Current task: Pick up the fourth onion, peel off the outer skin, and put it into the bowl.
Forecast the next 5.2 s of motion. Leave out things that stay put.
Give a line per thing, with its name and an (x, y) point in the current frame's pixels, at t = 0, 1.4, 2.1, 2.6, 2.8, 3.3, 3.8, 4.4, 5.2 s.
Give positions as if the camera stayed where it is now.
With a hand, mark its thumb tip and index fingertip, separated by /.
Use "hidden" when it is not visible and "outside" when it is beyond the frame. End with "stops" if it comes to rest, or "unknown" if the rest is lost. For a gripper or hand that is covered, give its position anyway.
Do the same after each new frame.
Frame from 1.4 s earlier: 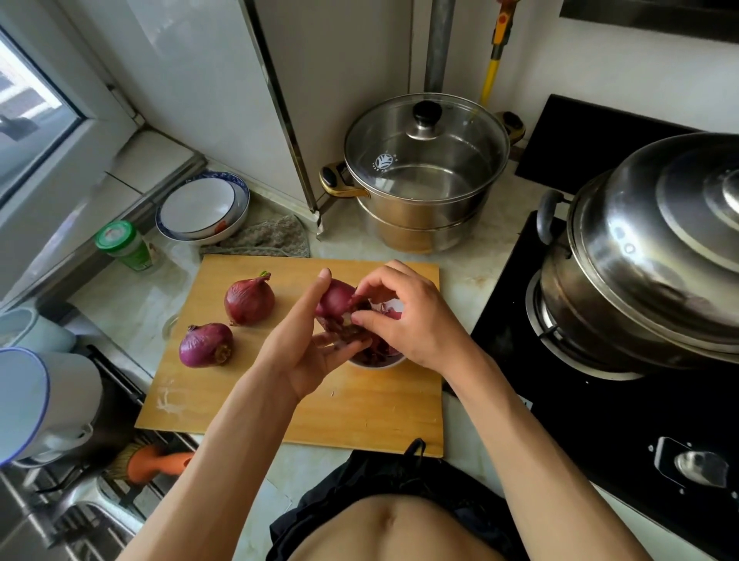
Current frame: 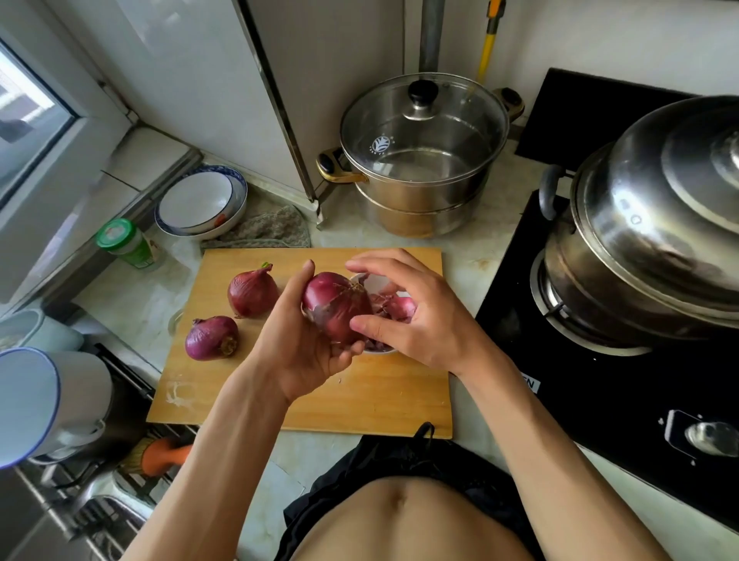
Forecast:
red onion: (336, 305) (351, 293) stops
left hand: (323, 260)/(375, 309) (346, 275)/(375, 291) (346, 275)/(372, 292) (347, 274)/(372, 291) (349, 274)/(371, 289) (351, 277)/(365, 283) (353, 279)/(362, 289) (356, 276)/(366, 284) (352, 277)/(369, 285)
right hand: (352, 318)/(349, 267) (365, 303)/(364, 262) (364, 301)/(365, 251) (364, 297)/(365, 253) (364, 299)/(365, 257) (366, 302)/(367, 262) (363, 309)/(366, 272) (366, 302)/(367, 264) (366, 303)/(369, 262)

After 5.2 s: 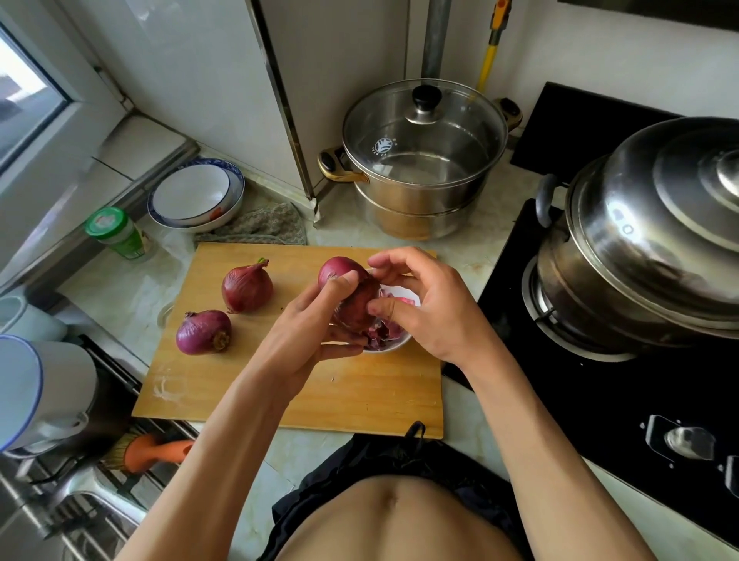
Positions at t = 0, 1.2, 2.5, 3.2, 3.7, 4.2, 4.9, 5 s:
left hand: (353, 275)/(368, 284) (349, 276)/(363, 283) (353, 304)/(343, 242) (329, 260)/(366, 267) (348, 268)/(372, 264) (351, 282)/(366, 259) (349, 290)/(367, 269) (350, 287)/(368, 269)
right hand: (366, 301)/(369, 261) (366, 301)/(365, 257) (379, 287)/(379, 277) (382, 278)/(382, 251) (359, 308)/(379, 241) (374, 290)/(388, 255) stops

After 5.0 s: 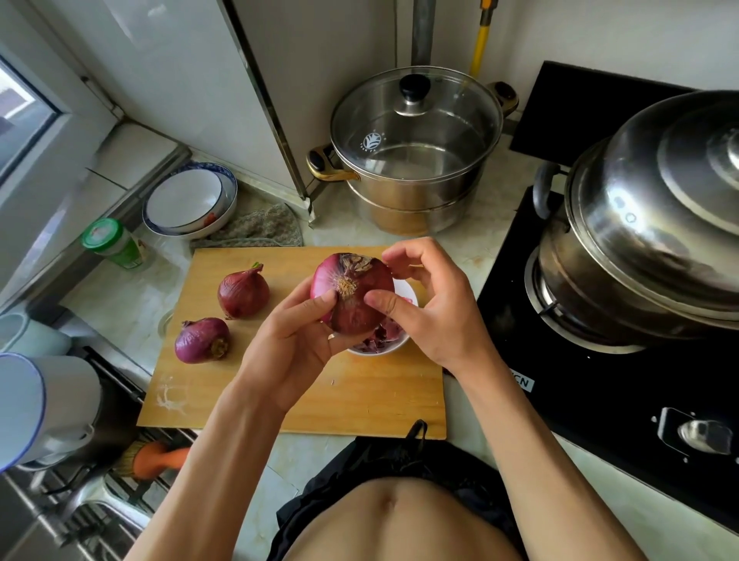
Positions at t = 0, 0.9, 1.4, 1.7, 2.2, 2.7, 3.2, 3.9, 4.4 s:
red onion: (352, 294) (350, 299) (348, 304) (349, 301) (350, 309) (347, 313) (329, 306) (314, 300) (328, 309)
left hand: (338, 293)/(359, 272) (339, 299)/(355, 276) (344, 307)/(354, 287) (339, 304)/(351, 281) (338, 313)/(350, 288) (335, 312)/(348, 292) (318, 302)/(332, 295) (304, 300)/(315, 291) (321, 300)/(330, 292)
right hand: (365, 292)/(382, 260) (367, 289)/(375, 266) (366, 295)/(378, 281) (370, 289)/(377, 267) (383, 287)/(382, 283) (389, 286)/(388, 293) (377, 294)/(378, 300) (390, 301)/(392, 306) (377, 297)/(381, 299)

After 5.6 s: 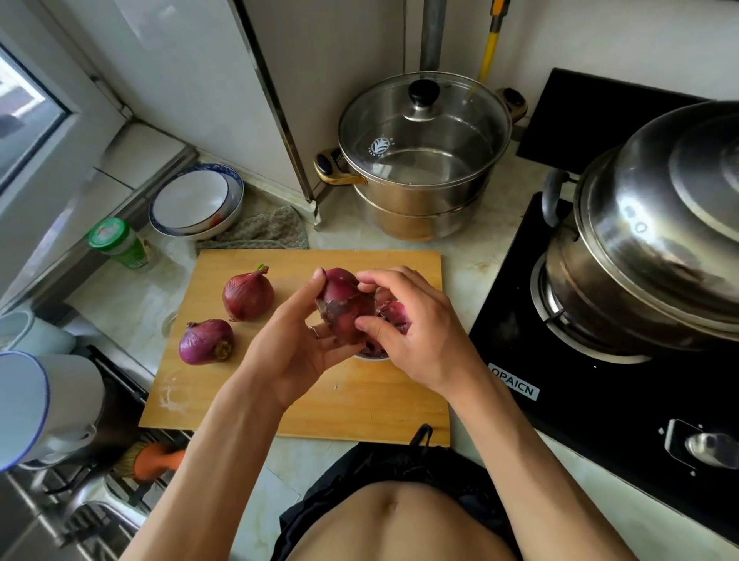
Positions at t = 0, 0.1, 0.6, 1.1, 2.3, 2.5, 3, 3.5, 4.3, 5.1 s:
red onion: (345, 304) (344, 305) (343, 303) (341, 309) (343, 300) (346, 303) (349, 299) (353, 299) (364, 294) (365, 298)
left hand: (330, 273)/(357, 290) (330, 273)/(355, 291) (329, 270)/(351, 291) (330, 276)/(351, 294) (329, 269)/(351, 284) (334, 272)/(355, 290) (342, 268)/(360, 286) (345, 265)/(365, 288) (354, 261)/(380, 282) (353, 265)/(373, 288)
right hand: (360, 317)/(359, 274) (359, 316)/(359, 276) (359, 314)/(363, 273) (351, 319)/(357, 283) (360, 307)/(366, 264) (380, 294)/(370, 261) (369, 295)/(367, 269) (371, 294)/(372, 271) (368, 305)/(384, 254) (368, 307)/(381, 260)

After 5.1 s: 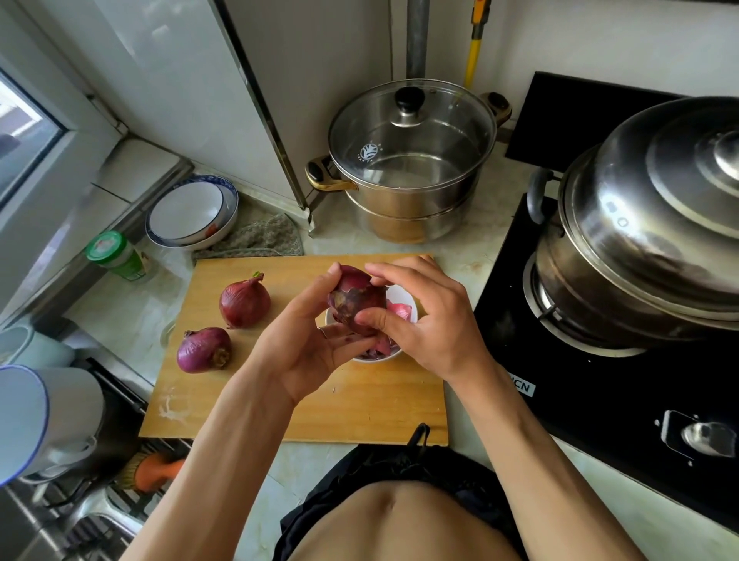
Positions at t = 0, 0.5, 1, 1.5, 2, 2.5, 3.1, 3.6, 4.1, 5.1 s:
red onion: (357, 300) (356, 298) (356, 300) (360, 296) (364, 291) (374, 298) (377, 299) (375, 301) (377, 301) (350, 303)
left hand: (343, 267)/(366, 290) (342, 266)/(367, 292) (342, 267)/(367, 295) (346, 263)/(371, 286) (337, 265)/(371, 282) (348, 270)/(385, 295) (355, 271)/(387, 292) (357, 272)/(388, 292) (358, 272)/(388, 292) (336, 300)/(347, 304)
right hand: (359, 308)/(371, 262) (358, 309)/(371, 260) (359, 306)/(369, 261) (368, 298)/(377, 256) (367, 301)/(379, 260) (363, 301)/(387, 270) (364, 276)/(386, 267) (367, 271)/(394, 277) (367, 272)/(403, 285) (359, 306)/(370, 279)

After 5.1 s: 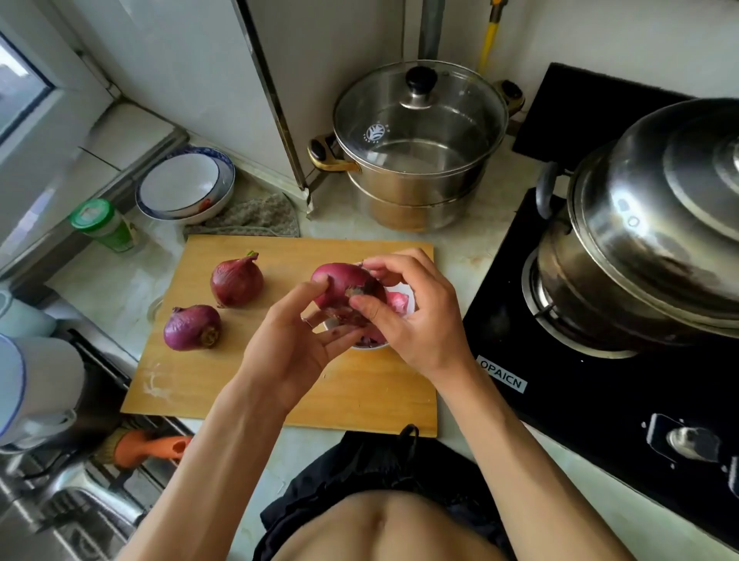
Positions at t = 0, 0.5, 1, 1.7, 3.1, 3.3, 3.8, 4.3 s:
red onion: (348, 291) (313, 300) (318, 307) (327, 294) (321, 316) (322, 313) (326, 306) (319, 297)
left hand: (333, 287)/(345, 292) (298, 293)/(308, 290) (303, 303)/(315, 299) (323, 298)/(324, 275) (308, 293)/(321, 301) (310, 291)/(322, 300) (314, 286)/(325, 293) (304, 282)/(315, 287)
right hand: (356, 294)/(369, 268) (378, 303)/(380, 279) (373, 290)/(365, 283) (361, 299)/(358, 295) (330, 305)/(331, 297) (333, 299)/(333, 293) (340, 290)/(341, 282) (375, 297)/(372, 287)

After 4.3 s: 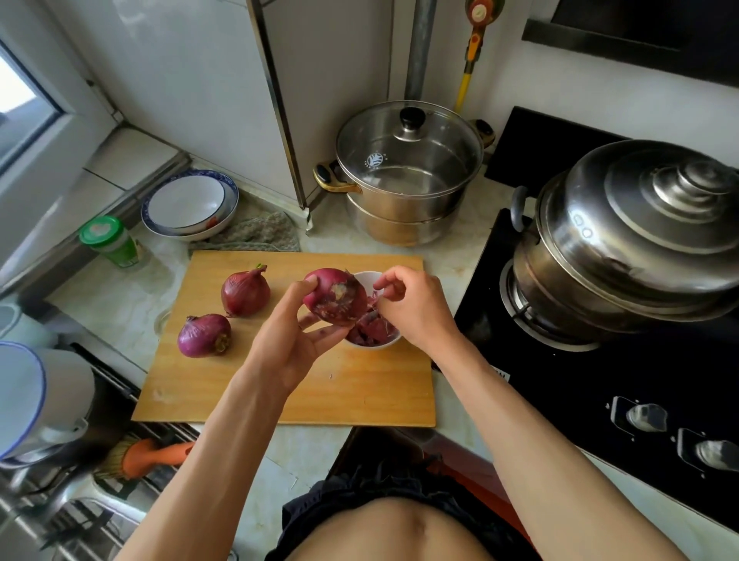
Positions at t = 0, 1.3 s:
left hand: (323, 282)/(331, 288) (344, 288)/(329, 259)
right hand: (380, 297)/(378, 288) (361, 281)/(365, 266)

